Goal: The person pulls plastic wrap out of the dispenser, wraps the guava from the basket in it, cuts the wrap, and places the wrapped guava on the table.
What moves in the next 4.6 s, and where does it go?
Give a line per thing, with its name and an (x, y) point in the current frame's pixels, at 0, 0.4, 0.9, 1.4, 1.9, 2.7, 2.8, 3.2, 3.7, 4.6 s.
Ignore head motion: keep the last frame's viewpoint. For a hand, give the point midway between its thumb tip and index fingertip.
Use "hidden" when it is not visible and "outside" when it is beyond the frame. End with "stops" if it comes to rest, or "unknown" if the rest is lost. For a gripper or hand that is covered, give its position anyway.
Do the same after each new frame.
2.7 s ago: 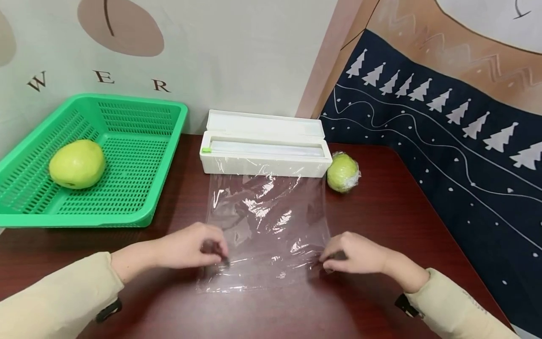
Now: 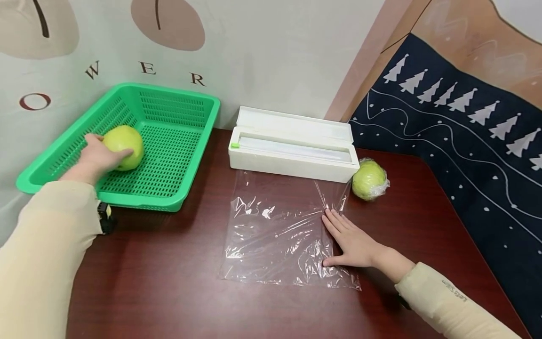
large oval green guava: (123, 148) (124, 146) (120, 130) (167, 111) (245, 136) (296, 218) (295, 223) (292, 230) (292, 230) (294, 223)
left hand: (104, 142) (106, 132) (104, 119) (145, 102) (225, 126) (280, 210) (279, 217) (278, 226) (278, 226) (222, 278)

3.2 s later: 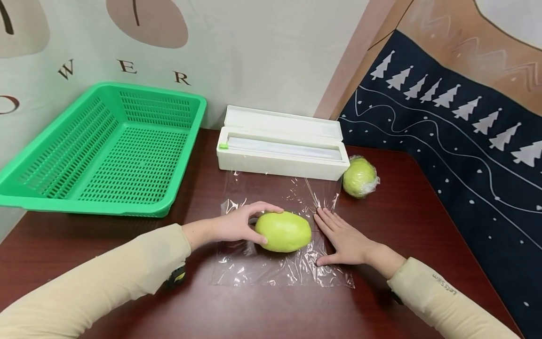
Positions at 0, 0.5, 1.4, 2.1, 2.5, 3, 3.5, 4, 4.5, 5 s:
large oval green guava: (283, 232) (283, 232) (285, 224) (285, 224) (285, 224) (285, 224) (284, 215) (285, 211) (284, 208) (283, 199)
clear plastic wrap sheet: (283, 230) (283, 230) (284, 229) (284, 224) (284, 222) (285, 211) (285, 208) (284, 205) (285, 203) (284, 198)
left hand: (269, 227) (269, 227) (212, 283) (208, 274) (208, 267) (211, 236) (217, 208) (221, 192) (241, 193) (231, 187)
right hand: (309, 239) (322, 239) (339, 291) (343, 278) (350, 271) (351, 250) (346, 225) (340, 211) (336, 210) (332, 204)

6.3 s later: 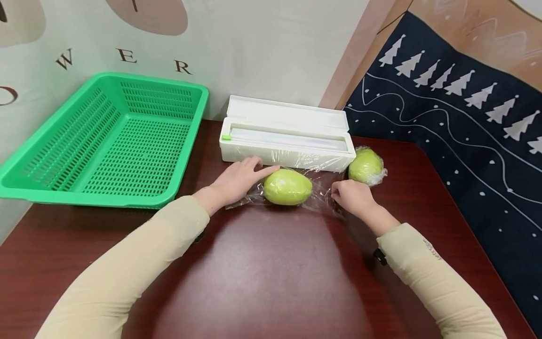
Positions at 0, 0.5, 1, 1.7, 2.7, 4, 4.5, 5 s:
large oval green guava: (287, 186) (287, 186) (285, 185) (288, 184) (286, 175) stops
clear plastic wrap sheet: (287, 186) (288, 186) (285, 184) (288, 180) (287, 174) stops
left hand: (258, 173) (259, 171) (256, 168) (275, 184) (269, 172) (266, 166) stops
right hand: (328, 197) (340, 203) (287, 186) (288, 185) (293, 181) (296, 176) stops

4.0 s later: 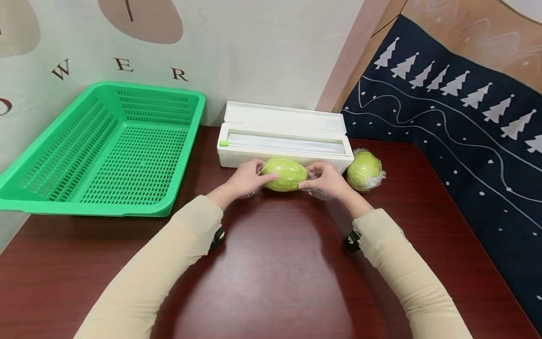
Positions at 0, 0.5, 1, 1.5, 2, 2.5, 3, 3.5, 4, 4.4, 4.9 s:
left hand: (264, 170) (265, 171) (265, 170) (262, 169) (268, 176) (267, 172) (236, 146) (217, 141) (222, 141) stops
right hand: (294, 180) (295, 180) (292, 180) (283, 171) (283, 173) (285, 174) (290, 175) (290, 168) (254, 138) (223, 138) (219, 143)

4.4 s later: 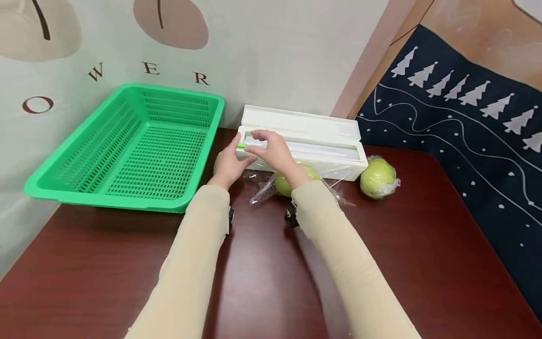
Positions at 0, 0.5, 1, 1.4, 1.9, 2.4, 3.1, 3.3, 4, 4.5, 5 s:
small green cutter slider: (241, 145) (242, 145) (243, 145) (243, 145) (245, 146) (247, 145) (253, 146) (261, 147) (276, 149) (296, 151) (302, 152)
right hand: (241, 139) (236, 144) (238, 146) (239, 146) (240, 146) (242, 147) (250, 148) (256, 149) (272, 151) (291, 152) (299, 153)

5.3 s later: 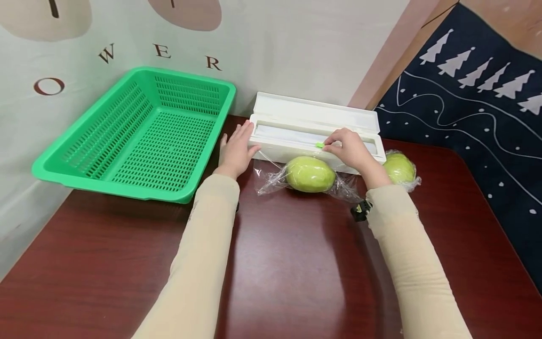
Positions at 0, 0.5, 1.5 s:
small green cutter slider: (320, 145) (322, 146) (374, 153)
right hand: (317, 146) (320, 148) (373, 155)

